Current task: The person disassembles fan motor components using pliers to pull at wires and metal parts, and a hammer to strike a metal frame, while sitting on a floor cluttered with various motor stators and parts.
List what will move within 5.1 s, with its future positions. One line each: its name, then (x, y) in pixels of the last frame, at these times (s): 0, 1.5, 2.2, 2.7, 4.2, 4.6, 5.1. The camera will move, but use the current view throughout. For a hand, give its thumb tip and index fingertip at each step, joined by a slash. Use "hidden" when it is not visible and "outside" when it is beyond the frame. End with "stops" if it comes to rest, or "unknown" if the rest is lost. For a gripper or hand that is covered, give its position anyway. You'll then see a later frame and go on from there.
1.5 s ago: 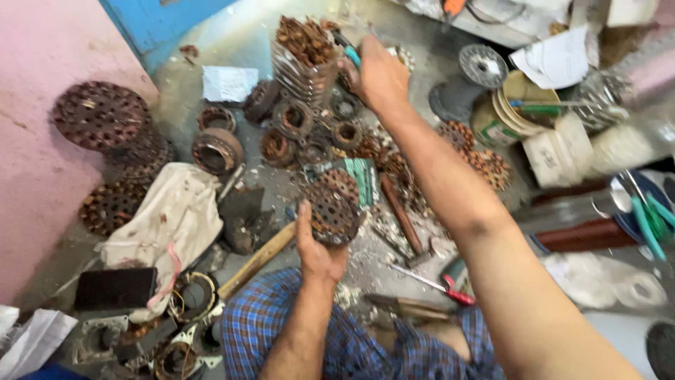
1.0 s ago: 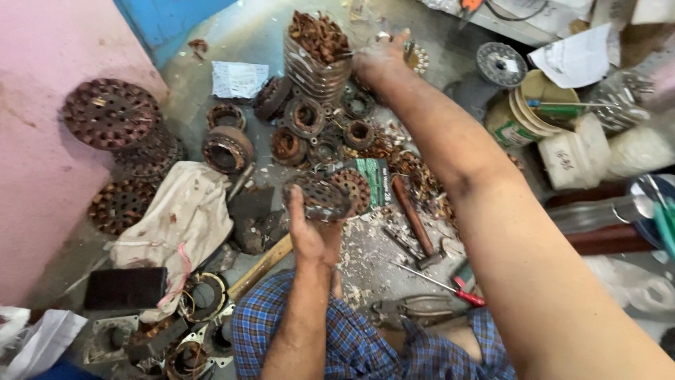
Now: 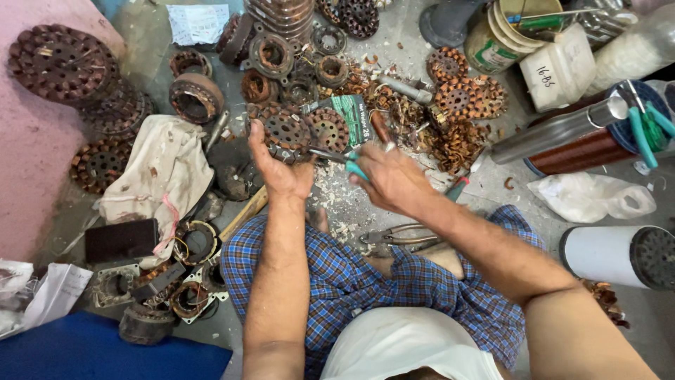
teal-handled needle-nose pliers: (347, 160) hidden (354, 142) (359, 152) outside outside (361, 143)
left hand: (253, 128)/(277, 108) (253, 111)/(271, 100) (260, 125)/(284, 110) (284, 130)/(296, 117) (268, 116)/(289, 106) (251, 114)/(280, 99) (271, 125)/(290, 112)
right hand: (352, 180)/(360, 170) outside (391, 150)/(370, 141) (386, 169)/(382, 157) outside (351, 15)/outside (391, 158)/(372, 140)

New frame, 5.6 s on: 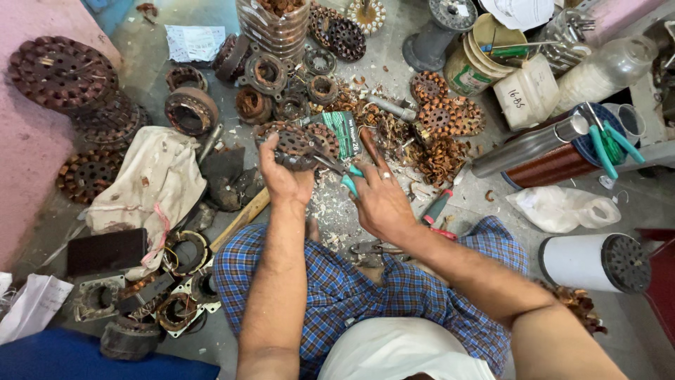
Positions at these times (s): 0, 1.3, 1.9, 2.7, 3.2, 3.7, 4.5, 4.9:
round perforated fan stator: (287, 146) (285, 147) (268, 135) (280, 144) (284, 146) (290, 135) (279, 132) (268, 138)
teal-handled needle-nose pliers: (344, 172) (340, 6) (319, 6) (343, 175) (338, 176) (355, 164) outside (343, 92)
left hand: (275, 136)/(290, 131) (248, 141)/(265, 125) (232, 128)/(252, 111) (258, 131)/(279, 121) (268, 131)/(278, 115) (265, 139)/(286, 118) (250, 112)/(265, 108) (240, 129)/(257, 116)
right hand: (349, 190)/(351, 174) (345, 27)/(345, 18) (346, 35)/(336, 14) (353, 194)/(347, 188) (339, 193)/(340, 185) (375, 153)/(358, 154) outside (370, 105)/(344, 87)

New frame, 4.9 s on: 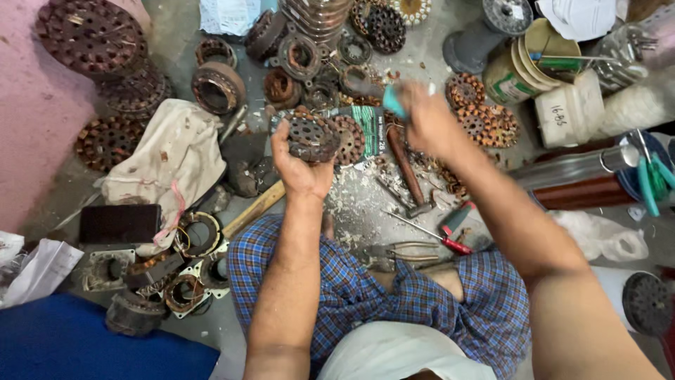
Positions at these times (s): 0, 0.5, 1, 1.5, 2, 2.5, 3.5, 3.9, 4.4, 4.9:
round perforated fan stator: (308, 137) (317, 143) (318, 142) (319, 139) (328, 136) (313, 137) (310, 134) (313, 133) (317, 133) (314, 140)
teal-handled needle-nose pliers: (388, 97) (382, 162) (379, 167) (370, 179) (380, 174) outside (381, 149) (373, 174) (369, 166) (398, 85)
left hand: (281, 124)/(300, 113) (302, 131)/(307, 112) (306, 129)/(318, 121) (318, 132)/(324, 121) (296, 130)/(321, 111) (288, 122)/(310, 111) (306, 128)/(315, 118) (318, 133)/(319, 115) (321, 132)/(326, 117) (295, 131)/(306, 115)
right hand: (414, 115)/(390, 92) (410, 180)/(397, 164) (404, 184)/(404, 172) (365, 200)/(374, 202) (404, 160)/(391, 143) outside (412, 166)/(396, 151) (379, 193)/(372, 187) (360, 179)/(371, 191) (390, 105)/(394, 101)

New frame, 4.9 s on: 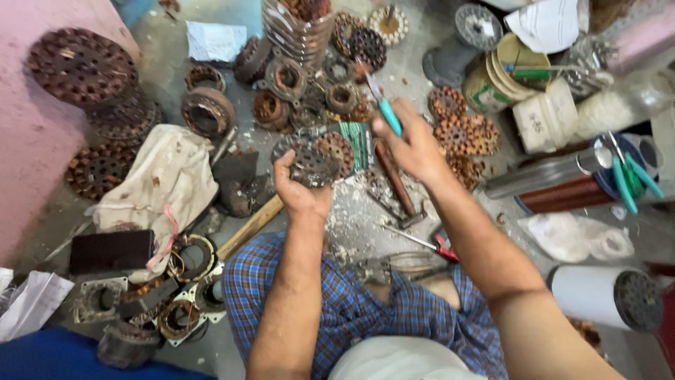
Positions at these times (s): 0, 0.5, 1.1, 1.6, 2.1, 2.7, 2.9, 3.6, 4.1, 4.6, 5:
round perforated fan stator: (307, 160) (297, 140) (306, 153) (304, 150) (305, 151) (313, 153) (306, 157) (300, 153) (301, 154) (299, 152) (301, 148)
teal-handled needle-nose pliers: (384, 106) outside (382, 154) (368, 172) (365, 179) (390, 164) (374, 85) (346, 15) (376, 102) (365, 162) (363, 181)
left hand: (288, 152)/(298, 137) (278, 127)/(297, 118) (298, 149)/(304, 134) (310, 152)/(311, 135) (315, 151)/(311, 137) (300, 156)/(298, 129) (290, 149)/(297, 134) (282, 133)/(296, 127) (286, 143)/(297, 135) (295, 146)/(300, 131) (301, 146)/(301, 133)
right hand: (377, 125)/(381, 120) (337, 18)/(339, 16) (399, 175)/(397, 159) (394, 185)/(392, 175) (391, 203)/(385, 188) (390, 164)/(382, 183) (375, 101)/(379, 93) (356, 35)/(356, 27) (391, 122)/(382, 113) (391, 173)/(382, 163) (362, 198)/(359, 188)

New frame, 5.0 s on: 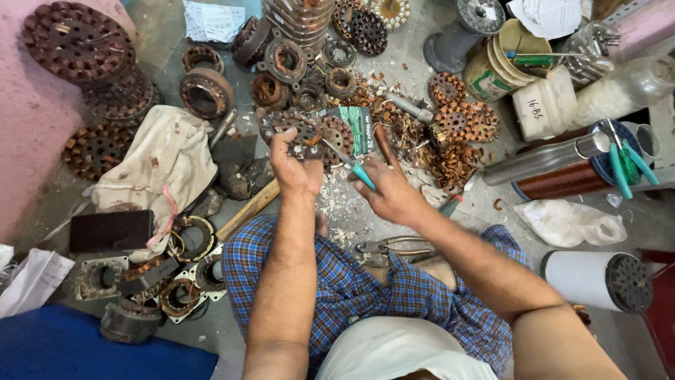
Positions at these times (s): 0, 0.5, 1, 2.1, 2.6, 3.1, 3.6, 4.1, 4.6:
teal-handled needle-nose pliers: (353, 166) (357, 159) outside (351, 2) outside (324, 22) (366, 152) (364, 172) (359, 162)
left hand: (292, 130)/(292, 117) (294, 122)/(308, 110) (276, 116)/(292, 108) (267, 127)/(283, 115) (263, 116)/(285, 105) (265, 118)/(278, 113) (297, 131)/(305, 117) (313, 132)/(313, 125) (312, 130)/(312, 123)
right hand: (352, 183)/(350, 173) (372, 147)/(359, 163) outside (343, 34)/(353, 13) outside outside (396, 164)/(375, 149) (370, 189)/(373, 189) (365, 182)/(374, 168)

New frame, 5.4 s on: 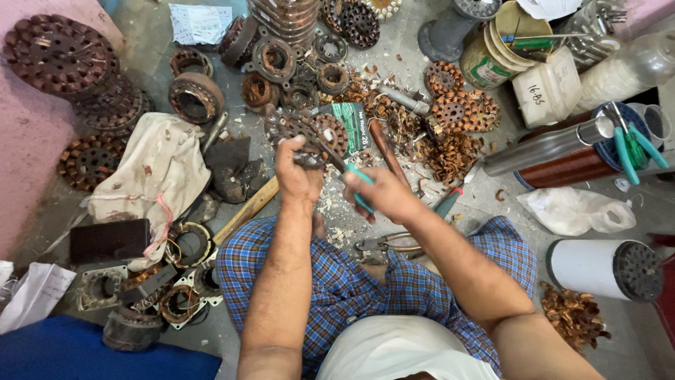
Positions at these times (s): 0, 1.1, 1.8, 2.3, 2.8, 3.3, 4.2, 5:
round perforated fan stator: (295, 136) (291, 131) (279, 138) (281, 140) (284, 138) (281, 145) (307, 121) (332, 181)
teal-handled needle-nose pliers: (348, 172) outside (347, 151) (340, 170) (339, 169) (352, 8) (389, 143) (404, 206)
left hand: (298, 136)/(306, 125) (258, 113)/(284, 106) (258, 129)/(279, 116) (268, 126)/(282, 117) (269, 132)/(282, 118) (243, 132)/(269, 114) (283, 113)/(286, 112) (339, 186)/(327, 170)
right hand: (347, 176)/(349, 192) outside (376, 162)/(358, 147) (342, 189)/(343, 175) (345, 163)/(343, 169) (346, 29)/(347, 22) (395, 156)/(394, 150) (398, 239)/(401, 236)

